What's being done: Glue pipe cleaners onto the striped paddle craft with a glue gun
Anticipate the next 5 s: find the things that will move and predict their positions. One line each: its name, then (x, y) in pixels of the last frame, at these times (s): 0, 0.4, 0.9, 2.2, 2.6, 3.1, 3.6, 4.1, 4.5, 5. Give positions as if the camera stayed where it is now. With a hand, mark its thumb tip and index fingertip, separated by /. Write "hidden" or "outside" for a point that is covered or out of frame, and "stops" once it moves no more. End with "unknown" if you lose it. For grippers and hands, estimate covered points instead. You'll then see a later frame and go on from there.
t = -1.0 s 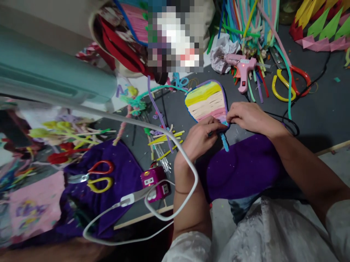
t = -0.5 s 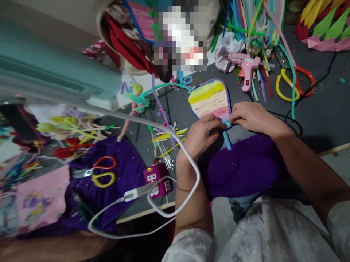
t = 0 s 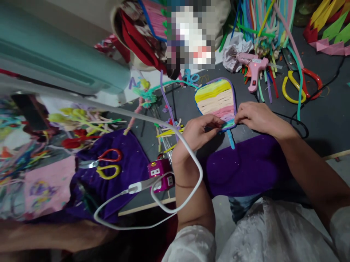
left hand: (217, 131)/(223, 126) (222, 130)/(231, 130) (222, 130)/(232, 129) (224, 128)/(232, 128) (225, 127)/(237, 119) (226, 127)/(236, 119) (225, 127)/(238, 119) (226, 126)/(238, 118) (231, 125)/(238, 120) (230, 124)/(239, 119)
right hand: (241, 120)/(235, 124) (241, 119)/(235, 124) (241, 120)/(235, 124) (240, 113)/(235, 115) (241, 113)/(235, 115) (241, 113)/(235, 116) (241, 113)/(235, 115) (241, 113)/(236, 114) (247, 104)/(241, 104) (249, 72)/(258, 77)

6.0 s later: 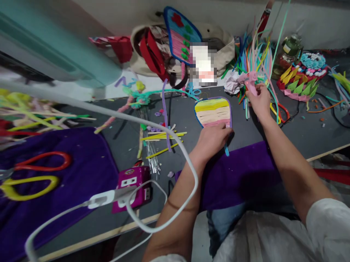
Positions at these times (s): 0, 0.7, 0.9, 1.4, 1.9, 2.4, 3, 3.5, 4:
pink hot glue gun: (249, 80) (255, 103) (252, 107) (249, 113) (248, 114) (248, 115) (247, 116) (247, 117) (250, 113)
right hand: (247, 91)/(249, 86) (250, 111)/(248, 111) (248, 115)/(245, 115) (248, 123)/(245, 119) (247, 123)/(246, 120) (247, 124)/(247, 122) (248, 127)/(248, 127) (248, 127)/(248, 129) (249, 123)/(251, 126)

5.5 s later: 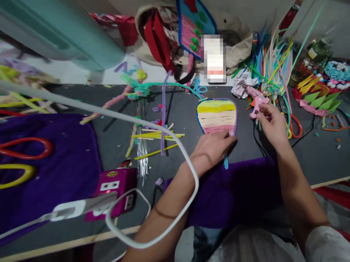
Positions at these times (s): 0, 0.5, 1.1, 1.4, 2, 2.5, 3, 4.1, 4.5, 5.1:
right hand: (254, 114)/(254, 110) (239, 127)/(235, 129) (238, 127)/(234, 128) (238, 127)/(233, 129) (238, 127)/(232, 129) (239, 127)/(233, 130) (241, 123)/(234, 124) (242, 122)/(235, 121) (241, 126)/(235, 129) (240, 128)/(233, 131)

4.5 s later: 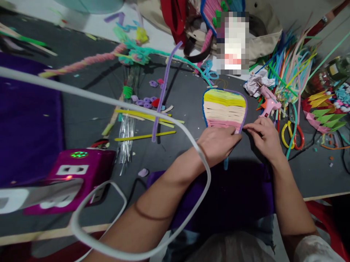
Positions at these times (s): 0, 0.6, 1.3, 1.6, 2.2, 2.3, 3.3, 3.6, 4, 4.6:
right hand: (249, 127)/(241, 129) (247, 129)/(239, 131) (245, 132)/(236, 134) (245, 132)/(236, 136) (244, 135)/(235, 138) (244, 135)/(234, 138) (247, 129)/(237, 129) (248, 129)/(238, 128) (247, 128)/(238, 125) (249, 126)/(240, 121)

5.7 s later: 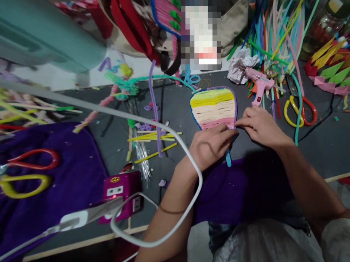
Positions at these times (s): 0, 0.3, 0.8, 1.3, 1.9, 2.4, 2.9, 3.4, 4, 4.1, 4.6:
right hand: (242, 124)/(233, 127) (247, 129)/(236, 133) (245, 136)/(236, 140) (245, 136)/(236, 140) (245, 136)/(237, 142) (245, 136)/(236, 143) (245, 136)/(237, 143) (244, 136)/(235, 142) (245, 136)/(236, 142) stops

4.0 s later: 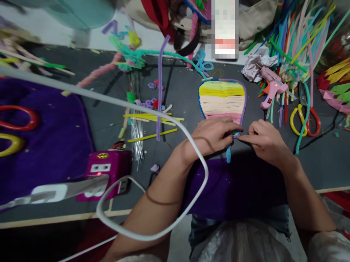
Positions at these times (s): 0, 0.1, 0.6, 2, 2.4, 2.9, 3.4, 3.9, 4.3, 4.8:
right hand: (249, 135)/(238, 140) (249, 134)/(239, 139) (250, 134)/(239, 139) (248, 128)/(239, 124) (251, 124)/(241, 118) (251, 123)/(242, 116) (252, 123)/(242, 112) (253, 121)/(244, 109) (254, 119)/(245, 108) (257, 113)/(249, 102)

